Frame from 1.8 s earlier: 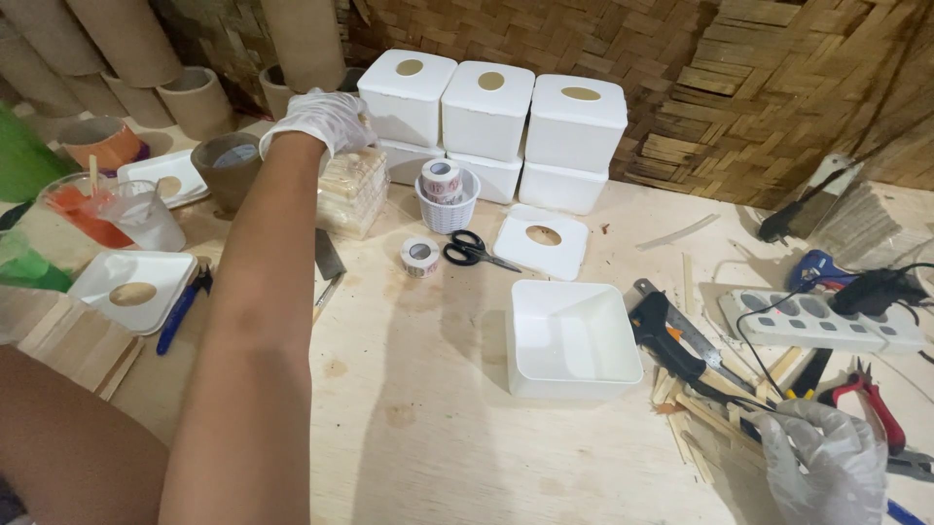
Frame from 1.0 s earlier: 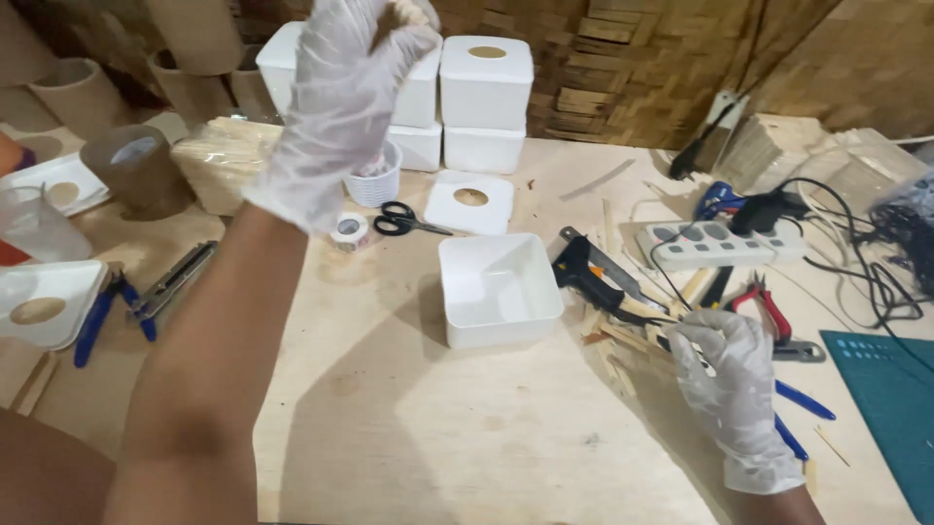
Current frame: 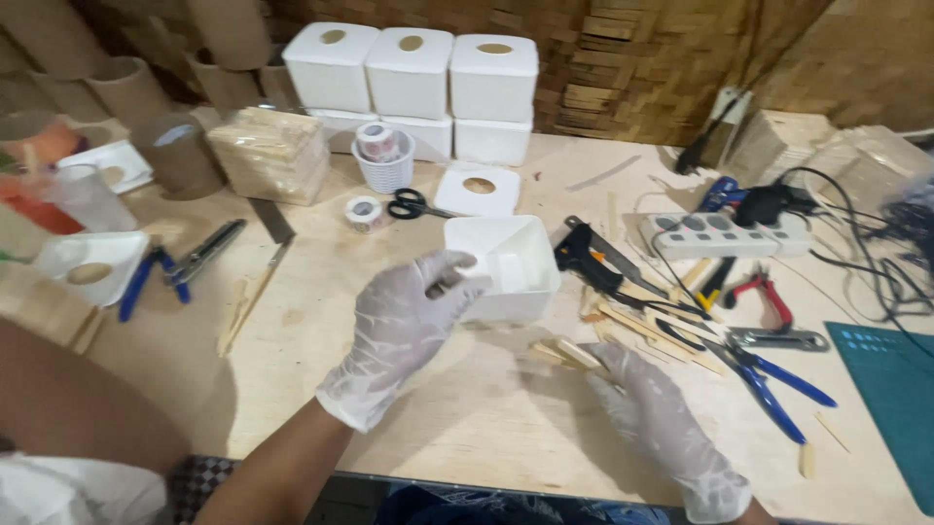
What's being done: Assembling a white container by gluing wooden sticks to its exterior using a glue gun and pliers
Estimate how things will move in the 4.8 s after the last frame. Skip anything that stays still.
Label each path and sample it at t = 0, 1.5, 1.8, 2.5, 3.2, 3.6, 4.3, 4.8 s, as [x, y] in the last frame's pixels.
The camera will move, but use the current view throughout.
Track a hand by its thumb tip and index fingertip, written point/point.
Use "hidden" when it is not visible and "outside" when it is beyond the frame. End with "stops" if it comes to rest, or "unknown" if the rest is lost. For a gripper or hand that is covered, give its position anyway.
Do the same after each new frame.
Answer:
bunch of wooden sticks: [572, 357] [589, 370] [589, 370] [589, 370] [589, 370] [589, 370] [578, 361] [603, 377]
left hand: [483, 280]/[474, 258] [282, 163]/[272, 138] [297, 151]/[271, 138] [299, 145]/[300, 124] [298, 56]/[299, 37] [601, 327]/[592, 325] [562, 383]/[565, 354] [562, 370]/[559, 352]

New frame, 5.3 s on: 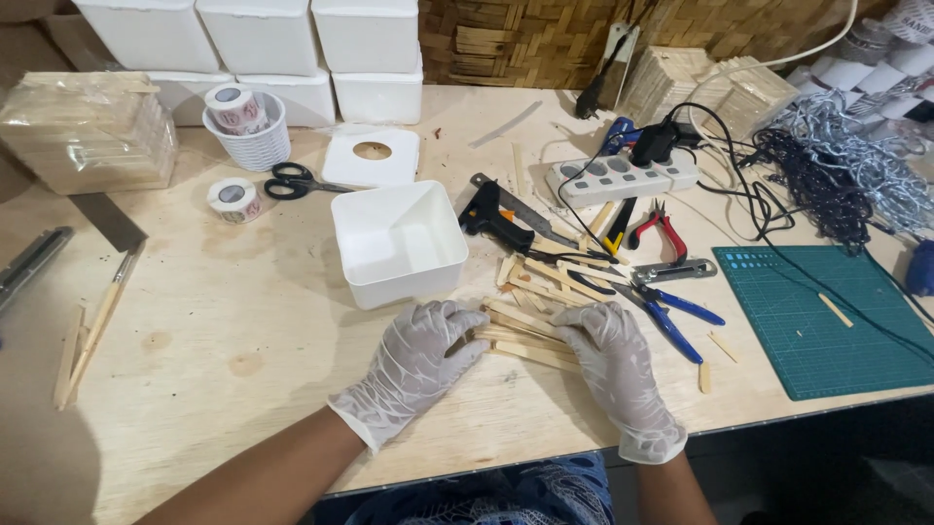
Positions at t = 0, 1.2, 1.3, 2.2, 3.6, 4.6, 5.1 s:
single flat wooden stick: hidden [511, 314] [512, 315] [505, 327] [485, 332] [497, 341] [578, 332]
left hand: [484, 341]/[481, 322] [483, 334]/[481, 324] [486, 334]/[481, 327] [533, 340]/[559, 333] [498, 335]/[523, 351] [511, 348]/[538, 347] [466, 284]/[427, 242]
right hand: [553, 333]/[554, 325] [540, 337]/[546, 334] [544, 335]/[548, 333] [537, 365]/[532, 352] [609, 382]/[587, 324] [528, 398]/[522, 367] [583, 369]/[567, 357]

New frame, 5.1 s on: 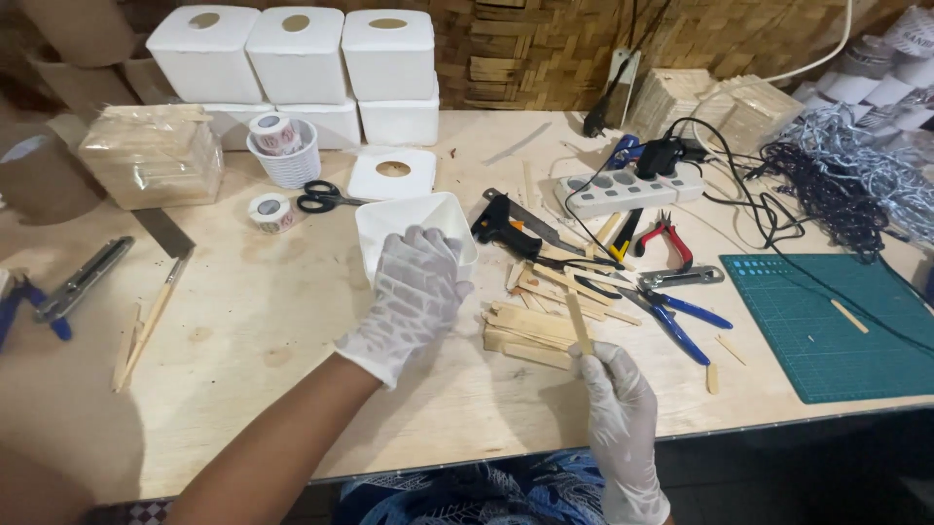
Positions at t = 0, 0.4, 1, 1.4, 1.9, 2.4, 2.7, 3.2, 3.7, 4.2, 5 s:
open white plastic container: [413, 233] [435, 255] [438, 350] [426, 359] [428, 362] [428, 363] [429, 362] [427, 359] [412, 349] [423, 330] [412, 284]
blue-handled cutting pliers: [670, 315] [670, 315] [670, 315] [670, 315] [670, 315] [670, 315] [670, 315] [670, 315] [674, 309] [674, 306] [513, 343]
single flat wooden stick: [579, 327] [553, 349] [498, 375] [476, 383] [471, 392] [472, 395] [474, 395] [476, 381] [445, 357] [457, 323] [449, 276]
left hand: [477, 286]/[442, 247] [447, 280]/[452, 279] [439, 381]/[443, 353] [419, 397]/[430, 362] [434, 396]/[451, 373] [439, 402]/[453, 367] [443, 404]/[454, 369] [433, 395]/[431, 356] [402, 369]/[394, 359] [410, 333]/[408, 309] [411, 294]/[407, 271]
right hand: [584, 361]/[570, 351] [567, 370]/[565, 347] [548, 384]/[551, 373] [528, 392]/[531, 384] [526, 397]/[528, 387] [529, 400]/[530, 389] [529, 399]/[531, 390] [536, 392]/[542, 360] [658, 330]/[699, 302] [665, 318]/[699, 321] [536, 344]/[488, 328]

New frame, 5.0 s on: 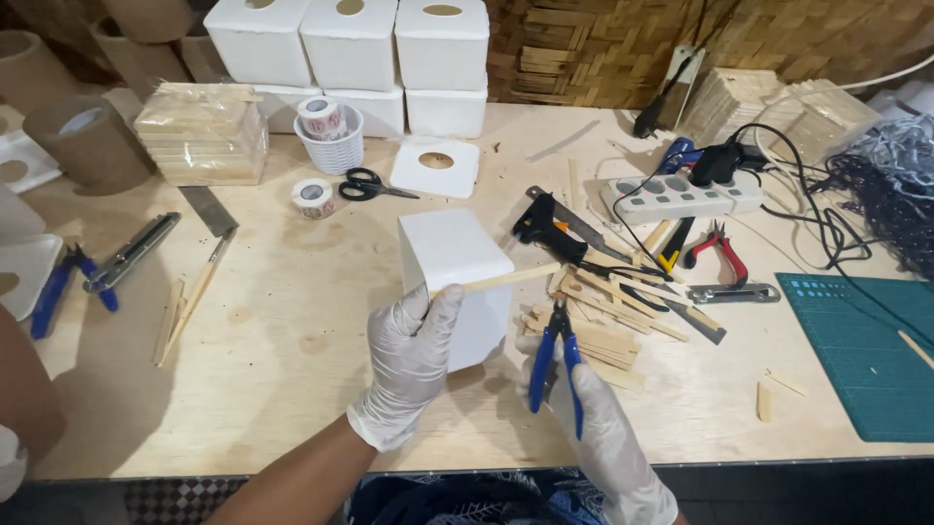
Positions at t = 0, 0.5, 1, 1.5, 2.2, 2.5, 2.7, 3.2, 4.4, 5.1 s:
open white plastic container: [457, 286] [457, 287] [461, 295] [462, 297] [463, 298] [466, 300] [467, 300] [472, 306] [473, 297] [403, 260]
blue-handled cutting pliers: [558, 354] [532, 334] [528, 327] [528, 326] [529, 326] [530, 327] [531, 329] [540, 342] [612, 312] [701, 279]
single flat wooden stick: [496, 280] [497, 285] [497, 287] [499, 287] [499, 287] [500, 289] [502, 291] [510, 297] [516, 324] [593, 261]
left hand: [456, 296]/[452, 271] [456, 301]/[450, 274] [457, 300]/[452, 274] [457, 300]/[455, 275] [456, 299]/[457, 274] [456, 300]/[457, 275] [457, 302]/[458, 278] [461, 307]/[469, 296] [487, 316]/[480, 315] [474, 277]/[451, 266]
right hand: [585, 359]/[530, 335] [545, 357]/[514, 327] [536, 355]/[514, 329] [538, 355]/[516, 329] [537, 353]/[518, 343] [536, 354]/[520, 352] [537, 354]/[529, 371] [538, 360]/[533, 356] [546, 330]/[559, 303] [632, 279]/[648, 260]

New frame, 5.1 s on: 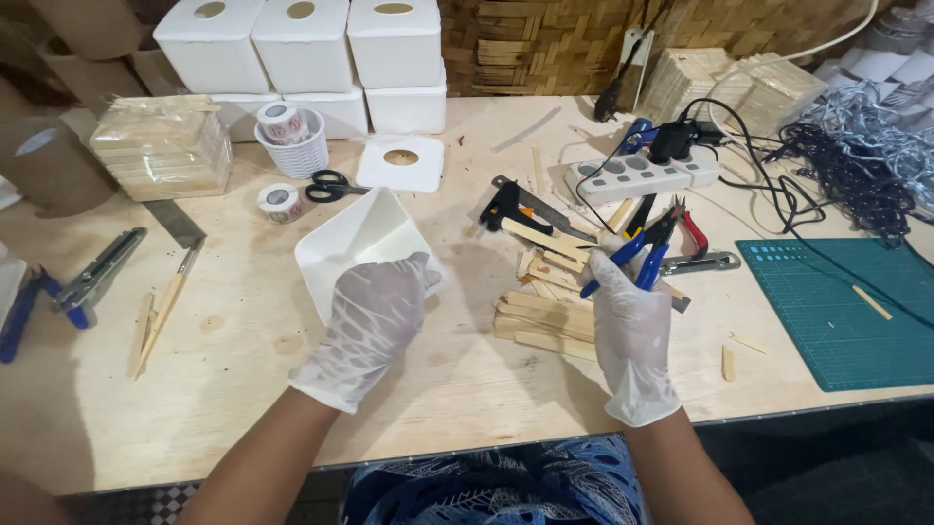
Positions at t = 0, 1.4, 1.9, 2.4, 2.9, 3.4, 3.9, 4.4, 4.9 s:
blue-handled cutting pliers: [645, 248] [572, 260] [540, 263] [529, 268] [531, 271] [537, 268] [531, 272] stops
single flat wooden stick: [547, 241] [493, 246] [495, 242] [499, 240] [499, 238] [496, 237] [503, 241] stops
left hand: [434, 265]/[413, 257] [488, 273]/[494, 273] [493, 272]/[499, 268] [495, 272]/[505, 268] [496, 268]/[504, 262] [494, 271]/[504, 267] [499, 274]/[504, 271] stops
right hand: [585, 255]/[599, 235] [539, 275]/[548, 251] [540, 264]/[532, 265] [534, 275]/[529, 279] [525, 276]/[528, 268] [549, 270]/[543, 281] [534, 278]/[536, 261] [531, 274]/[522, 257] [531, 272]/[521, 261]

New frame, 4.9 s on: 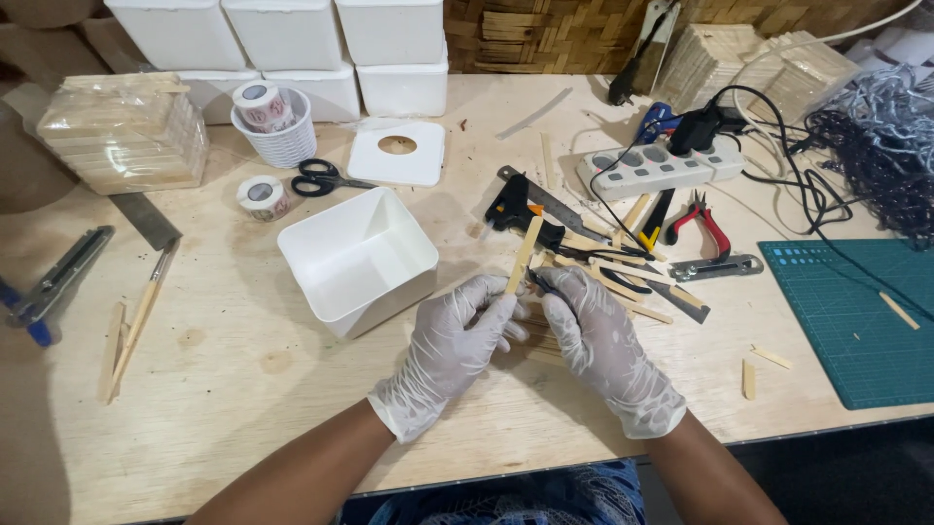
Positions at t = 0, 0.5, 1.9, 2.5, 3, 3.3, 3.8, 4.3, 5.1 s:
blue-handled cutting pliers: [543, 284] [548, 289] [547, 290] [551, 296] [551, 295] [552, 295] [557, 299] [544, 293] [561, 286]
single flat wooden stick: [522, 258] [523, 260] [522, 259] [522, 260] [522, 262] [524, 265] [528, 267] [506, 250] [505, 246]
left hand: [517, 298]/[521, 291] [518, 298]/[525, 294] [522, 303]/[528, 296] [521, 302]/[525, 295] [522, 302]/[526, 297] [523, 303]/[530, 297] [526, 307]/[533, 306] [507, 291]/[517, 289] [492, 268]/[517, 285]
right hand: [549, 290]/[537, 275] [550, 291]/[537, 280] [542, 293]/[535, 284] [541, 299]/[543, 287] [540, 296]/[544, 286] [541, 297]/[543, 286] [545, 299]/[548, 294] [529, 295]/[535, 270] [550, 290]/[555, 283]

